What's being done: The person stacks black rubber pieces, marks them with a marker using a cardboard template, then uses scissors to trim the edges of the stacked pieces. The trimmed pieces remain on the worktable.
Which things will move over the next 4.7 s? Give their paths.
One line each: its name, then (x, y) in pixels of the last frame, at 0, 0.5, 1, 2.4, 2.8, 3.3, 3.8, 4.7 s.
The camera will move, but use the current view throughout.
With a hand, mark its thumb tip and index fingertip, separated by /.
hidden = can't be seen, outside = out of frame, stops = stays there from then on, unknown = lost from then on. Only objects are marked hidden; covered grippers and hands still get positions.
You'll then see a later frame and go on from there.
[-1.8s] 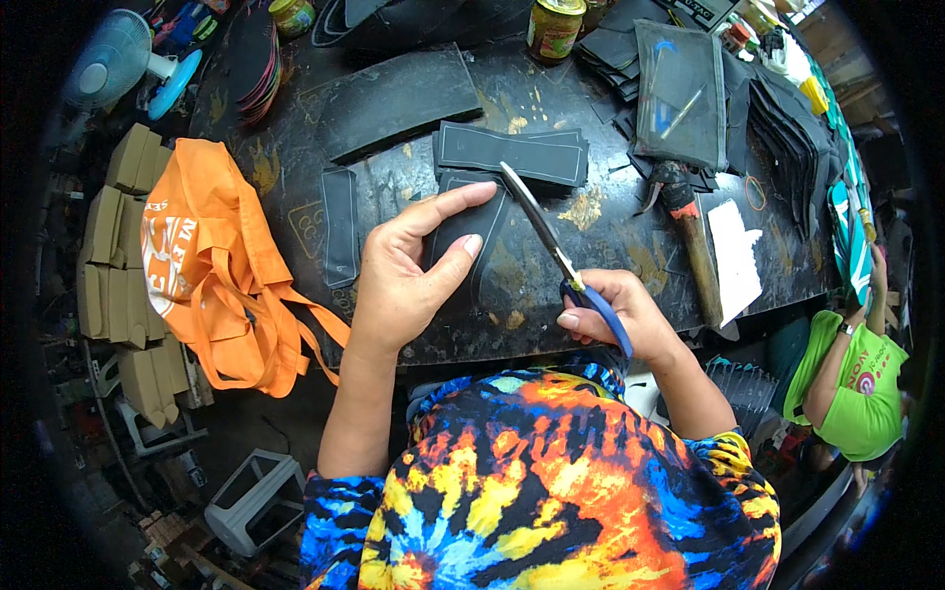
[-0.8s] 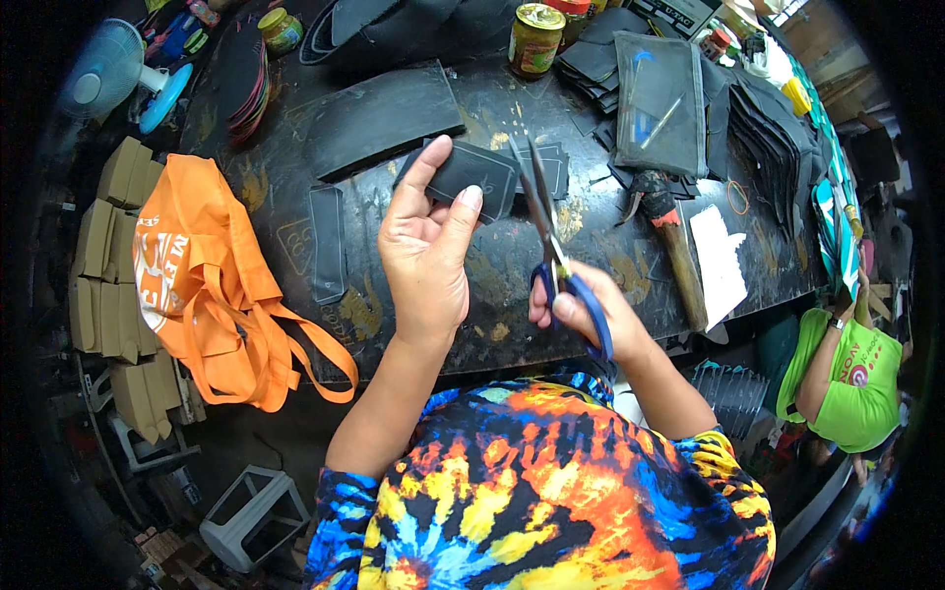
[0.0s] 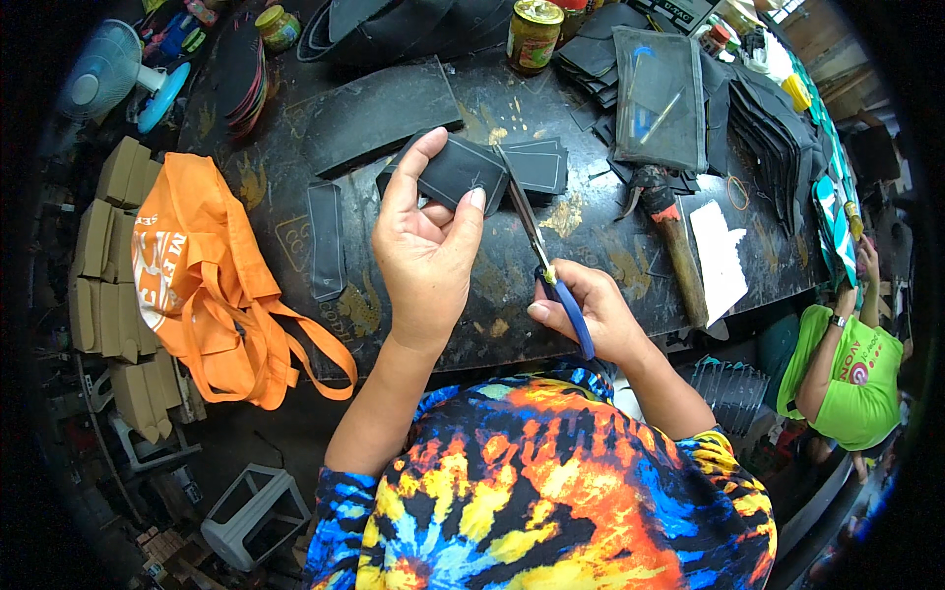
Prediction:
blue-handled scissors: (543, 263) (571, 205) (549, 284) (562, 133) (581, 131) (587, 116) (542, 139) (568, 127)
black rubber piece with white outline: (455, 174) (497, 238) (454, 255) (332, 250) stops
black rubber piece with white outline: (532, 168) (532, 168) (532, 168) (506, 163) (492, 170) (492, 158) (485, 156) (463, 168)
left hand: (479, 193)/(441, 132) (502, 249)/(498, 204) (457, 263)/(463, 221) (486, 215)/(493, 165) (528, 265)/(522, 208) (511, 206)/(509, 182) (446, 155)/(420, 133) (396, 134)/(396, 99)
right hand: (525, 311)/(549, 306) (527, 270)/(544, 247) (551, 334)/(549, 332) (563, 167)/(583, 147) (566, 163)/(579, 150) (563, 154)/(578, 143) (553, 173)/(563, 149) (513, 191)/(529, 165)

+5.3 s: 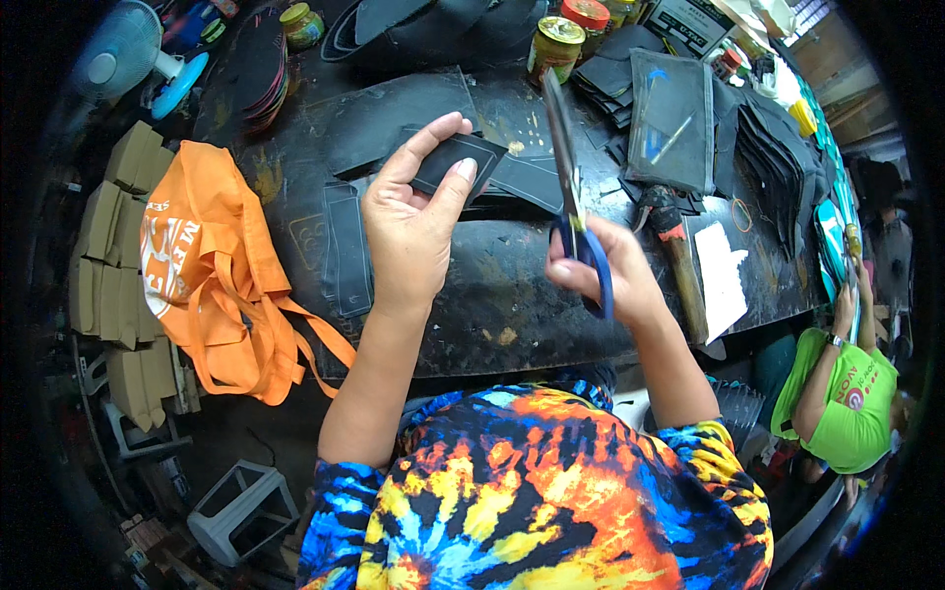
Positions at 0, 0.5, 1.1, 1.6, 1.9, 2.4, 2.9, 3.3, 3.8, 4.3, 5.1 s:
blue-handled scissors: (573, 211) (546, 259) (557, 263) (550, 253) (557, 279) (556, 290) (573, 263) (589, 180) (553, 278) (543, 276) (555, 253)
black rubber piece with white outline: (455, 164) (446, 166) (454, 171) (476, 243) (458, 239) (462, 250) (475, 261) (518, 218) (464, 180) (463, 182) (481, 252)
left hand: (470, 166)/(457, 120) (480, 170)/(467, 122) (480, 174)/(475, 130) (470, 220)/(468, 187) (466, 251)/(467, 202) (471, 269)/(479, 212) (479, 286)/(493, 249) (494, 261)/(436, 182) (481, 193)/(462, 136) (485, 192)/(466, 134) (470, 232)/(470, 200)
right hand: (546, 273)/(554, 258) (526, 306)/(546, 299) (533, 306)/(554, 302) (509, 309)/(527, 294) (554, 328)/(561, 325) (546, 332)/(566, 333) (553, 316)/(574, 311) (526, 236)/(539, 221) (535, 325)/(547, 318) (522, 320)/(543, 314) (511, 308)/(527, 288)

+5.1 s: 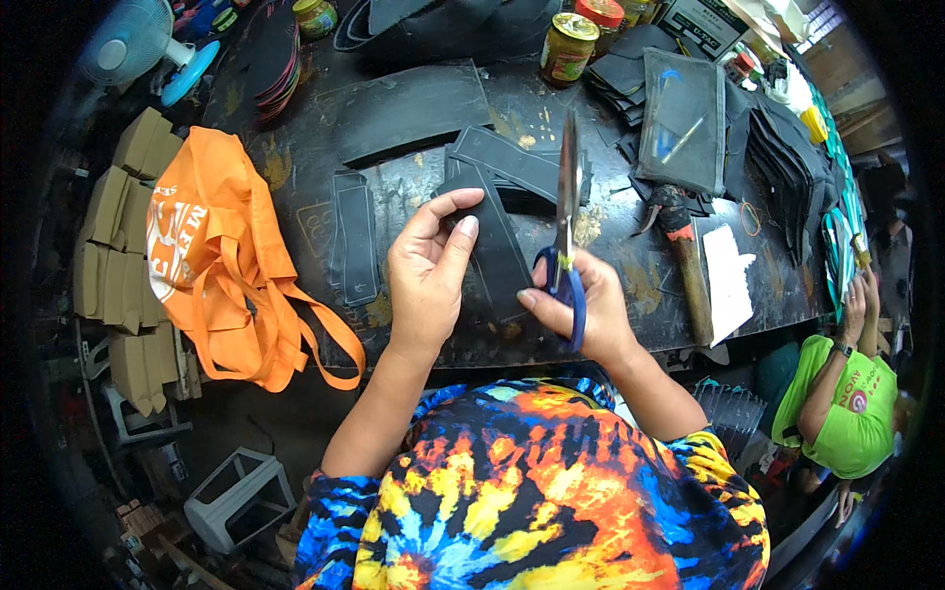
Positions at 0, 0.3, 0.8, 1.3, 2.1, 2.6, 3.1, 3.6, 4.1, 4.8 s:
blue-handled scissors: (564, 248) (562, 278) (562, 291) (556, 295) (596, 220) (604, 145) (606, 228) (573, 268) (596, 248) (571, 274)
black rubber piece with white outline: (490, 243) (473, 238) (481, 249) (469, 252) (408, 198) (359, 239) stops
black rubber piece with white outline: (514, 164) (514, 164) (514, 164) (514, 164) (514, 164) (514, 164) (519, 172) (504, 168) (514, 183) (475, 223)
left hand: (479, 224)/(481, 192) (475, 249)/(484, 199) (478, 266)/(498, 215) (464, 265)/(479, 213) (412, 204)/(418, 184) (514, 259)/(511, 213) (535, 195)/(530, 152) (521, 186)/(512, 140) (524, 208)/(516, 153) (486, 233)/(488, 190)
right hand: (518, 302)/(535, 282) (553, 327)/(554, 321) (554, 338)/(575, 335) (545, 338)/(579, 334) (575, 259)/(604, 249) (585, 178)/(609, 172) (579, 274)/(580, 266) (556, 304)/(563, 310) (562, 284)/(581, 287) (565, 320)/(564, 317)

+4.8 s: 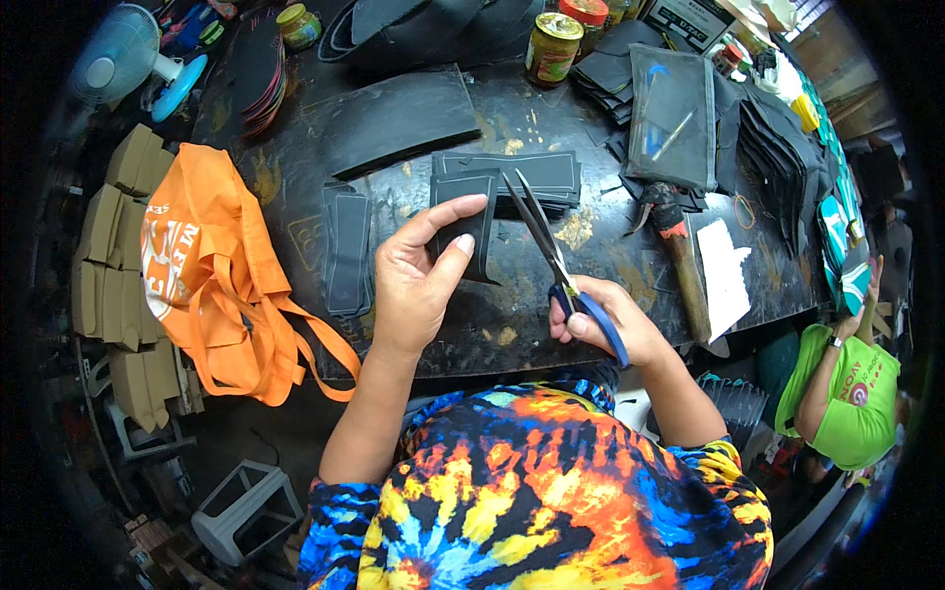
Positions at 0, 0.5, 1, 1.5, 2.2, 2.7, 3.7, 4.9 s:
blue-handled scissors: (563, 277) (561, 286) (566, 282) (591, 169) (559, 272) (550, 269) (545, 284) (538, 296)
black rubber piece with white outline: (464, 230) (466, 244) (464, 244) (505, 212) (467, 184) (464, 185) (464, 252) (439, 273)
left hand: (474, 241)/(475, 197) (478, 248)/(486, 202) (468, 246)/(487, 203) (454, 207)/(441, 152) (482, 196)/(469, 140) (481, 199)/(467, 141) (468, 252)/(466, 206) (444, 294)/(456, 240)
right hand: (558, 324)/(558, 321) (551, 324)/(570, 327) (552, 323)/(577, 326) (538, 231)/(547, 213) (548, 321)/(554, 318) (531, 315)/(557, 310) (527, 337)/(535, 326) (532, 344)/(565, 339)

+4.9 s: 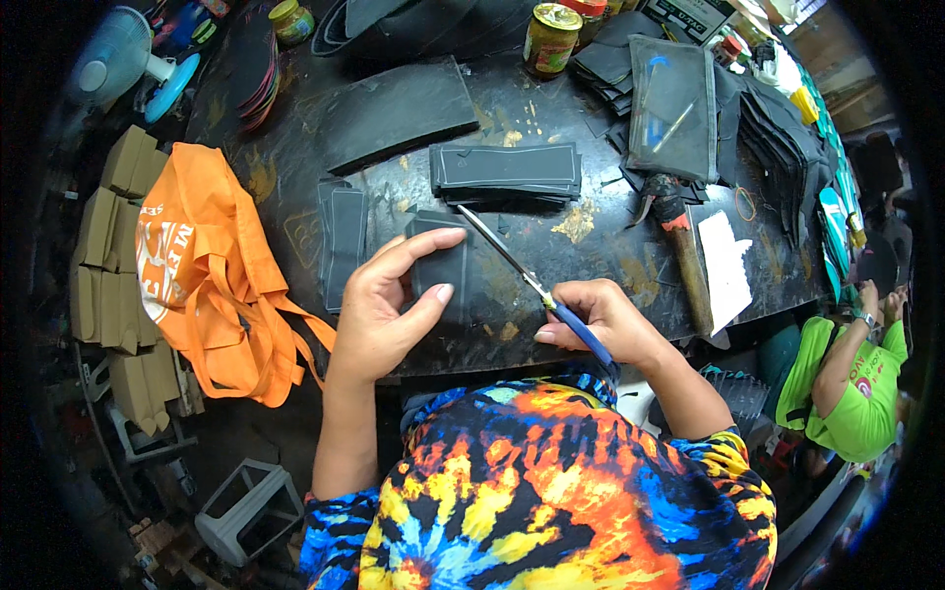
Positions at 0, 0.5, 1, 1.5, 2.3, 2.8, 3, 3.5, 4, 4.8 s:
blue-handled scissors: (540, 291) (574, 123) (633, 126) (569, 279) (569, 274) (582, 234) (551, 271) (567, 282) (568, 282) (597, 169)
black rubber piece with white outline: (440, 268) (390, 262) (344, 256) stops
black rubber piece with white outline: (505, 165) (505, 168) (539, 180) (467, 164) (473, 171) (508, 234) (491, 243) (478, 254) (478, 257) (505, 197)
left hand: (445, 290)/(456, 234) (398, 222)/(406, 188) (548, 245)/(532, 177) (499, 189)/(476, 136) (500, 197)/(478, 140) (499, 229)/(498, 190) (484, 229)/(489, 193) (479, 248)/(494, 197) (479, 250)/(497, 198) (479, 247)/(437, 169)
right hand: (534, 339)/(568, 334) (568, 166)/(586, 141) (595, 184)/(596, 171) (552, 325)/(565, 318) (548, 318)/(573, 316) (540, 286)/(557, 271) (529, 324)/(542, 312) (555, 323)/(570, 324) (554, 325)/(578, 327) (535, 222)/(547, 214)

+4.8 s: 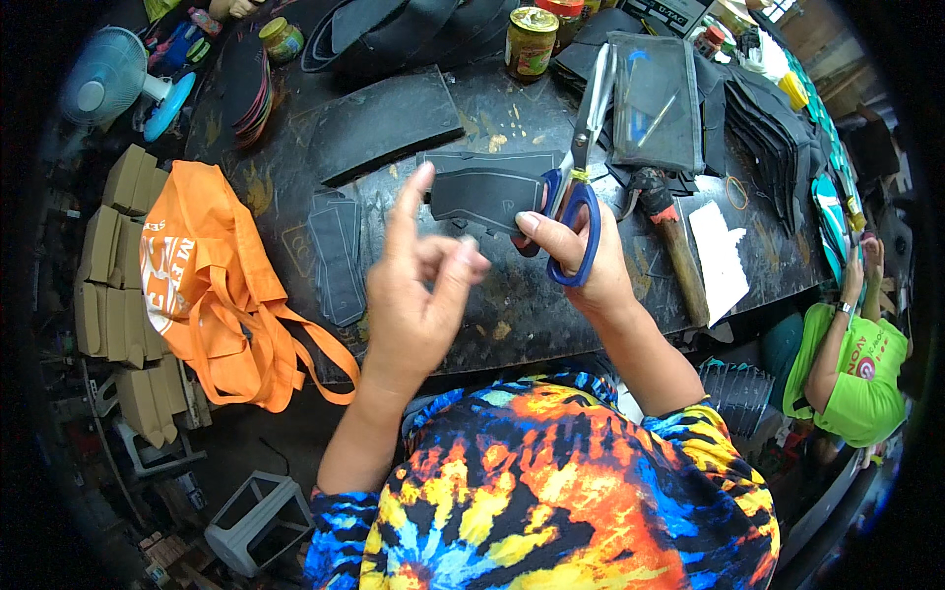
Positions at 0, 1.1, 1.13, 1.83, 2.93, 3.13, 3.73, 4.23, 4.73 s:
blue-handled scissors: (576, 165) (539, 278) (539, 278) (540, 269) (585, 216) (567, 139) (559, 139) (599, 151) (590, 151)
black rubber piece with white outline: (484, 198) (421, 190) (422, 190) (474, 253) (353, 261) (349, 261) (340, 260) stops
black rubber piece with white outline: (487, 162) (487, 162) (487, 162) (487, 162) (487, 162) (487, 162) (487, 162) (515, 160) (504, 198)
left hand: (464, 248)/(420, 176) (459, 213)/(443, 161) (460, 213)/(444, 162) (466, 251)/(461, 205) (346, 242)/(350, 194) (374, 196)/(374, 157) (513, 221)/(518, 195) (501, 184)/(496, 171) (500, 234)/(490, 195)
right hand: (517, 220)/(530, 213) (521, 323)/(543, 319) (523, 324)/(544, 319) (514, 326)/(529, 311) (567, 257)/(587, 247) (567, 178)/(580, 149) (565, 166)/(577, 144) (566, 193)/(577, 188) (546, 192)/(556, 187)

